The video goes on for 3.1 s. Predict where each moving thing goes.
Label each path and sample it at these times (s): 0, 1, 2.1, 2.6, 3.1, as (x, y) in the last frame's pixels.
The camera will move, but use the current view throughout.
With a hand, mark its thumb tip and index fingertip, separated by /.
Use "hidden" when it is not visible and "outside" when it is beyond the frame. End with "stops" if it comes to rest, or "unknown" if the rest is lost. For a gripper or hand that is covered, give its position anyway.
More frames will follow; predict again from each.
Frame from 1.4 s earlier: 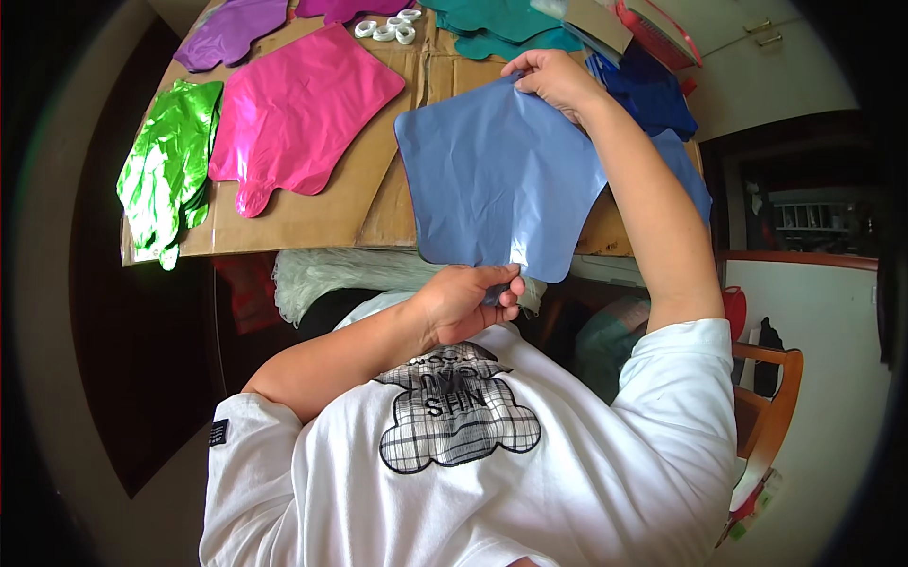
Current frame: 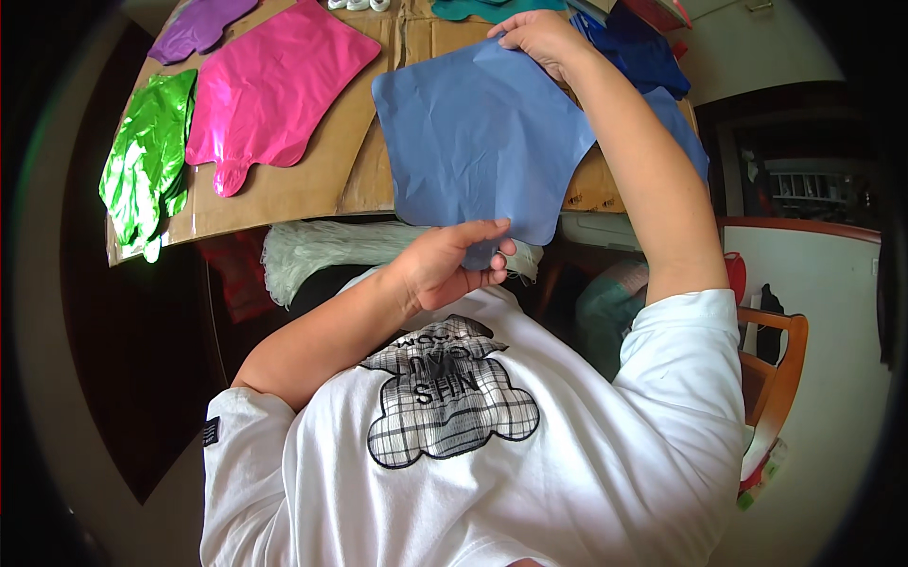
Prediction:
stacked blue and pink star foil balloons: (482, 145) (495, 135) (489, 127) (491, 139) (489, 137)
right hand: (501, 43)/(490, 37) (512, 33)/(499, 26) (430, 84)/(421, 84) (468, 109)/(458, 103) (475, 114)/(468, 105)

